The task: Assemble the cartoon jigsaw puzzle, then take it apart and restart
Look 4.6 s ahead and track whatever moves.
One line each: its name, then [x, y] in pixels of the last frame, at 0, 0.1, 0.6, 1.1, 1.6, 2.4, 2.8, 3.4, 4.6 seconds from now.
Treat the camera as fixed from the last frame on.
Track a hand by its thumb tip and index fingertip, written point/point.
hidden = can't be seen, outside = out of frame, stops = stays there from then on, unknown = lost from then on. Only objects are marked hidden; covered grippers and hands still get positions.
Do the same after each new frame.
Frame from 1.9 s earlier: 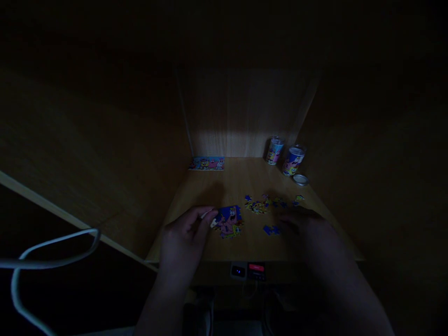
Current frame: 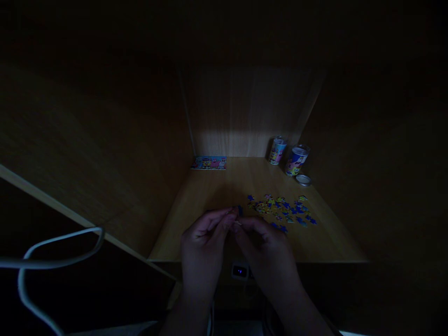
assembled cartoon jigsaw section: [237, 211] [237, 211] [237, 211] [237, 211] [237, 211] [218, 214] [231, 220] [217, 227] [223, 233]
left hand: [231, 216]/[233, 214] [229, 215]/[230, 213] [226, 214]/[232, 209] [234, 233]/[250, 212] [253, 241]/[259, 237] [247, 231]/[249, 217] [207, 229]/[224, 221] [218, 259]/[229, 239] [223, 251]/[233, 244]
right hand: [237, 229]/[230, 227] [243, 225]/[235, 225] [255, 218]/[249, 220] [261, 220]/[254, 219] [266, 234]/[261, 240] [289, 236]/[269, 215] [252, 232]/[239, 220] [233, 237]/[225, 232] [231, 251]/[218, 247]

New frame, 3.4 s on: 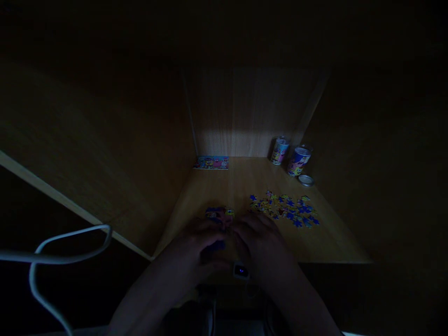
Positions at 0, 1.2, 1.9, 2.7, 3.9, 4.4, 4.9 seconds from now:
assembled cartoon jigsaw section: [221, 226] [226, 232] [203, 205] [198, 207] [206, 207] [212, 217] [222, 233]
left hand: [221, 258]/[232, 238] [226, 250]/[236, 243] [218, 223]/[223, 218] [244, 239]/[254, 229] [192, 225]/[208, 207] [197, 227]/[218, 218] [216, 230]/[229, 226]
right hand: [236, 236]/[228, 232] [234, 250]/[221, 245] [244, 234]/[239, 232] [263, 226]/[248, 224] [252, 231]/[239, 222] [230, 238]/[232, 211] [223, 263]/[220, 233]

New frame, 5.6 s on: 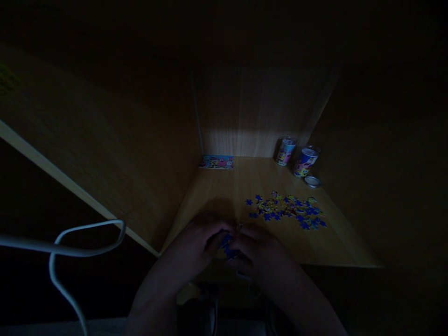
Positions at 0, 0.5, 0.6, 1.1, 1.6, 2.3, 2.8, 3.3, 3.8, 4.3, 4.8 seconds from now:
assembled cartoon jigsaw section: [228, 243] [231, 240] [229, 236] [232, 239] [233, 237] [232, 235] [240, 233] [233, 234] [236, 235] [237, 230] [239, 227]
left hand: [225, 235]/[238, 235] [224, 239]/[239, 240] [232, 250]/[239, 239] [232, 261]/[239, 247] [230, 243]/[235, 245] [226, 221]/[231, 222] [239, 227]/[246, 220] [229, 235]/[238, 239] [231, 236]/[237, 243] [228, 240]/[246, 235] [241, 232]/[248, 232]
right hand: [231, 262]/[229, 254] [237, 245]/[233, 247] [247, 236]/[239, 238] [275, 229]/[271, 237] [237, 264]/[231, 251] [295, 224]/[288, 226] [263, 233]/[255, 237] [245, 257]/[234, 236] [236, 259]/[232, 252] [244, 241]/[238, 238] [244, 236]/[239, 233]

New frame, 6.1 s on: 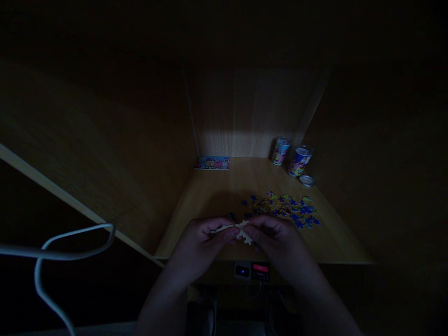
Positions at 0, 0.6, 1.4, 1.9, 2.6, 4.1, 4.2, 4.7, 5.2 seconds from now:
assembled cartoon jigsaw section: [237, 230] [238, 229] [225, 219] [226, 221] [225, 218] [223, 200] [222, 202] stops
left hand: [237, 230]/[241, 238] [236, 229]/[241, 237] [232, 218]/[237, 226] [234, 219]/[237, 225] [234, 216]/[237, 223] [227, 201]/[224, 205] stops
right hand: [246, 228]/[242, 233] [246, 228]/[243, 233] [262, 175]/[257, 177] [260, 184]/[254, 185] [256, 184]/[254, 187] [227, 199]/[230, 202] [227, 195]/[230, 200] [240, 194]/[237, 196] [243, 193]/[240, 196]

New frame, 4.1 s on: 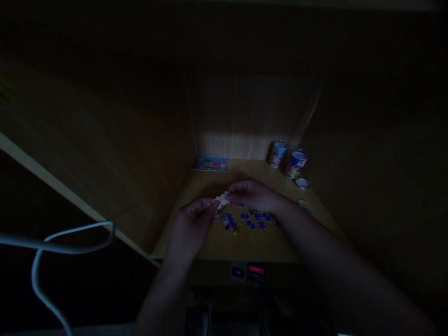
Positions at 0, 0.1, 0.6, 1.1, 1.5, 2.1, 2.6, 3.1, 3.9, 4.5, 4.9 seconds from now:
assembled cartoon jigsaw section: [221, 201] [219, 203] [217, 202] [217, 203] [219, 201] [226, 208] [220, 205] [222, 206] [221, 204] [231, 208] hidden
left hand: [224, 202]/[221, 206] [223, 202]/[221, 206] [221, 200]/[219, 203] [221, 201]/[220, 205] [223, 205]/[223, 203] [229, 210]/[227, 216] [223, 206]/[223, 208] [223, 207]/[222, 209] [223, 206]/[223, 208] [231, 212]/[237, 208] [224, 211]/[232, 212]
right hand: [224, 200]/[227, 202] [224, 196]/[227, 201] [237, 196]/[234, 197] [240, 195]/[237, 198] [230, 202]/[227, 194] [230, 208]/[230, 205] [238, 186]/[240, 186] [255, 196]/[253, 195] [258, 193]/[251, 195] [236, 209]/[235, 207] [246, 186]/[246, 187]

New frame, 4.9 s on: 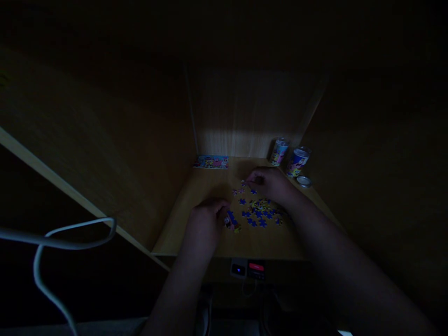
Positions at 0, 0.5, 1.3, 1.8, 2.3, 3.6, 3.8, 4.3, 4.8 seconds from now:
short blue strip of jigsaw pieces: [232, 220] [232, 220] [232, 220] [229, 207] [230, 211] [226, 218] [225, 220] stops
left hand: [225, 208]/[233, 209] [226, 210]/[234, 213] [222, 210]/[233, 206] [219, 216]/[228, 215] [222, 218]/[230, 218] [224, 221]/[224, 220] [223, 220]/[224, 222] [215, 210]/[216, 204] [223, 224]/[225, 226]
right hand: [247, 184]/[248, 185] [250, 182]/[245, 183] [262, 188]/[252, 194] [252, 193]/[246, 196] [241, 223]/[237, 222] [236, 220]/[235, 214] [236, 216]/[235, 213] [235, 212]/[231, 209] [235, 222]/[231, 214]

